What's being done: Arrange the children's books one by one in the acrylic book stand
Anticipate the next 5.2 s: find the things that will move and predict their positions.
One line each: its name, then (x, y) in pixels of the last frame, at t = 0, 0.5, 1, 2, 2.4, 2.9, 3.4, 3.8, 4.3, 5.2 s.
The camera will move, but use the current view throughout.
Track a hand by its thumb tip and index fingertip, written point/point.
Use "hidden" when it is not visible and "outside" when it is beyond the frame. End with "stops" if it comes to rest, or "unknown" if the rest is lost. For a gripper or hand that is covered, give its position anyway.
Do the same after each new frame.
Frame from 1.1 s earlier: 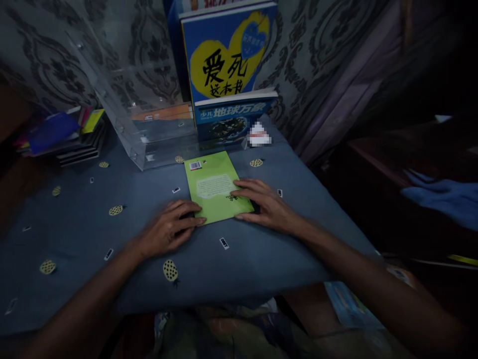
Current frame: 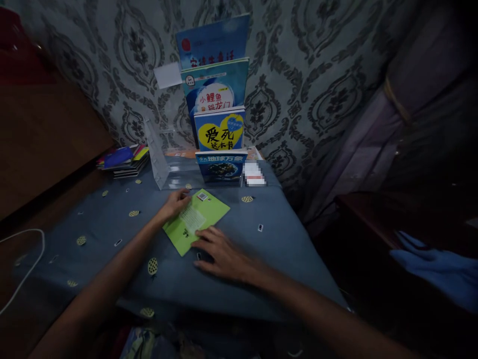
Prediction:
green paperback with a girl on the cover: (195, 219) (198, 212) (216, 211) stops
left hand: (193, 196)/(191, 193) (205, 197)/(201, 197) (189, 216)/(199, 216) (201, 199)/(207, 194) (199, 201)/(206, 194) (199, 200)/(205, 195) (199, 199)/(205, 195) (205, 201)/(215, 195) (219, 197)/(232, 193) (222, 214)/(235, 219)
right hand: (195, 264)/(192, 247) (196, 260)/(189, 245) (219, 231)/(205, 220) (230, 208)/(228, 199) (228, 208)/(228, 196) (219, 199)/(225, 187) (233, 196)/(228, 188) (239, 197)/(229, 188) (240, 197)/(228, 187) (227, 198)/(228, 188)

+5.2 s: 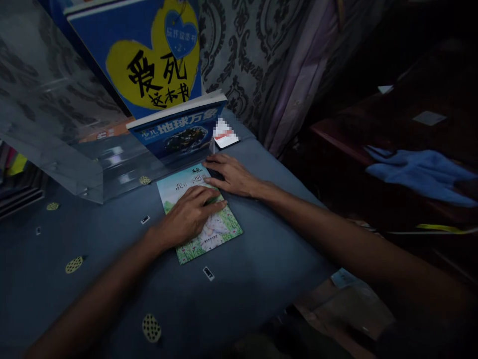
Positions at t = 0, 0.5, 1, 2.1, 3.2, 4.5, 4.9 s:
green paperback with a girl on the cover: (196, 209) (196, 209) (196, 209) (196, 209) (196, 209) (165, 217) (166, 224)
left hand: (211, 208)/(228, 206) (227, 239)/(242, 233) (231, 246)/(238, 239) (177, 273)/(187, 263) (211, 249)/(215, 235) (192, 217)/(189, 214) (177, 209)/(171, 199)
right hand: (204, 179)/(199, 165) (202, 184)/(200, 164) (225, 221)/(212, 194) (233, 234)/(217, 207) (232, 228)/(214, 226) (215, 208)/(210, 217) (206, 218)/(195, 218)

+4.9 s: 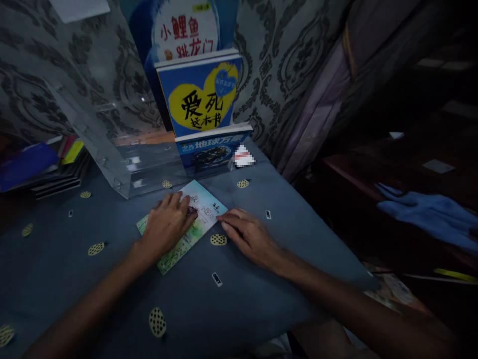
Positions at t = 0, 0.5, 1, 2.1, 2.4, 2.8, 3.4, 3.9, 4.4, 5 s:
green paperback with a girl on the cover: (183, 224) (184, 242) (185, 243) (215, 132) (211, 134) (207, 149) (207, 147) stops
left hand: (194, 213)/(189, 203) (184, 207)/(178, 201) (180, 198)/(186, 200) (177, 135)/(184, 136) (177, 139)/(182, 137) (176, 144)/(177, 136) (179, 151)/(180, 155) (178, 149)/(180, 154) (179, 148)/(178, 154) (178, 145)/(179, 148)
right hand: (222, 223)/(211, 223) (217, 238)/(211, 221) (222, 226)/(232, 190) (246, 133)/(237, 138) (233, 131)/(228, 137) (231, 143)/(228, 141) (231, 139)/(224, 136) (231, 136)/(224, 139) (232, 131)/(225, 127) (232, 127)/(224, 122)

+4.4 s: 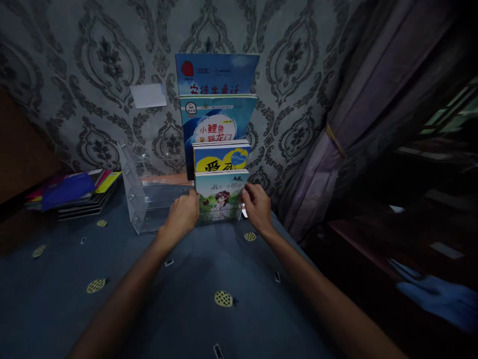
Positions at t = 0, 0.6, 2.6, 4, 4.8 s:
blue booklet with a white circle of text: (68, 189) (68, 189) (68, 189) (66, 191) (78, 218)
left hand: (197, 196)/(195, 200) (197, 194)/(197, 195) (200, 200)/(202, 194) (61, 211)/(67, 199) (73, 250)/(87, 235)
right hand: (243, 189)/(237, 184) (243, 186)/(237, 181) (250, 179)/(246, 170) (189, 244)/(174, 242) (181, 278)/(165, 280)

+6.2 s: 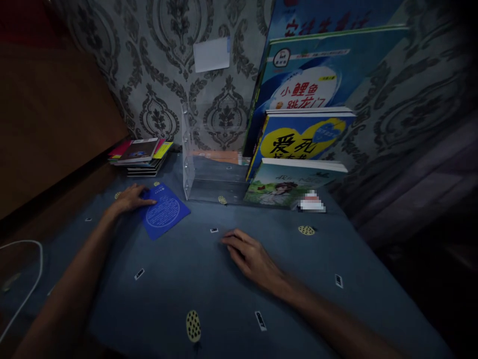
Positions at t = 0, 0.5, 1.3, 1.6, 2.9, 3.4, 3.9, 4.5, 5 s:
blue booklet with a white circle of text: hidden (169, 218) (183, 221) (188, 223) (266, 249) stops
right hand: (230, 246)/(217, 245) (231, 246)/(217, 244) (234, 241)/(220, 238) (236, 240)/(222, 236) (233, 247)/(220, 237) (233, 243)/(226, 224) (273, 244)/(270, 225) (300, 238)/(287, 222) (304, 235)/(291, 218)

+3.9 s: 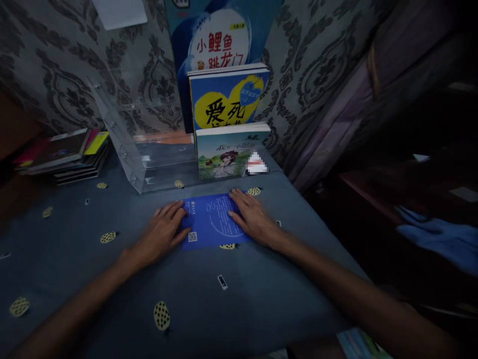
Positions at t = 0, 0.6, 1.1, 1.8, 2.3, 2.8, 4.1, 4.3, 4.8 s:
blue booklet with a white circle of text: (215, 220) (215, 220) (215, 220) (215, 220) (215, 220) (215, 220) (223, 242) (224, 234) (224, 233)
left hand: (189, 227)/(188, 217) (195, 223)/(197, 210) (232, 217)/(237, 206) (234, 241)/(268, 246) (208, 210)/(221, 206) (174, 235)/(191, 230) (195, 254)/(202, 249) (194, 233)/(196, 233) (205, 205)/(203, 205)
right hand: (227, 212)/(224, 195) (247, 200)/(237, 189) (249, 196)/(238, 185) (248, 199)/(238, 187) (245, 204)/(236, 190) (243, 205)/(234, 192) (259, 258)/(249, 245) (255, 262)/(249, 246) (250, 260)/(245, 241)

